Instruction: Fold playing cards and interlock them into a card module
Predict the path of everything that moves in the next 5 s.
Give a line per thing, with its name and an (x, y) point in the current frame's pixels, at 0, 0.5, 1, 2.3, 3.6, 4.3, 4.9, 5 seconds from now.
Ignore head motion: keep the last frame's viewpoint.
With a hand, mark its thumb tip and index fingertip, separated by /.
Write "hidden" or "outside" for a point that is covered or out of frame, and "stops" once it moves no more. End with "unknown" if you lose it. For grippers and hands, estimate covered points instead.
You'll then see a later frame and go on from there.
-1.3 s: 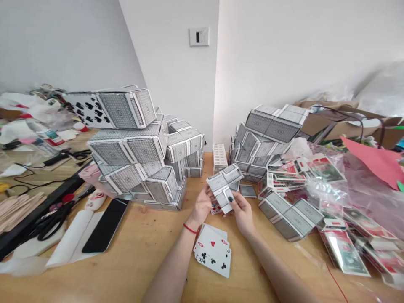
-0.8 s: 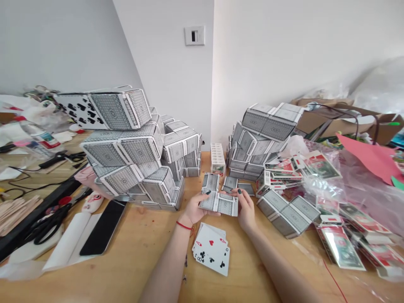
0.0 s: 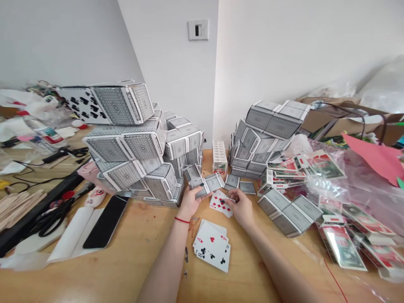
folded gray-backed card module: (204, 183) (202, 183) (203, 183) (205, 183) (203, 192) (204, 193) (203, 192) (201, 190)
red diamonds playing card: (220, 203) (225, 194) (223, 198) (226, 199) (220, 208) (222, 210) (222, 209) (219, 206)
left hand: (203, 187)/(201, 175) (198, 184)/(201, 178) (198, 184)/(200, 179) (210, 194)/(207, 179) (197, 192)/(203, 182) (200, 195)/(206, 185) (198, 193)/(204, 182) (196, 192)/(202, 180)
right hand: (225, 198)/(228, 195) (233, 193)/(232, 196) (230, 198)/(230, 197) (230, 195)/(225, 196) (220, 208)/(218, 206) (221, 203)/(223, 209) (220, 206)/(220, 208) (220, 207)/(220, 211)

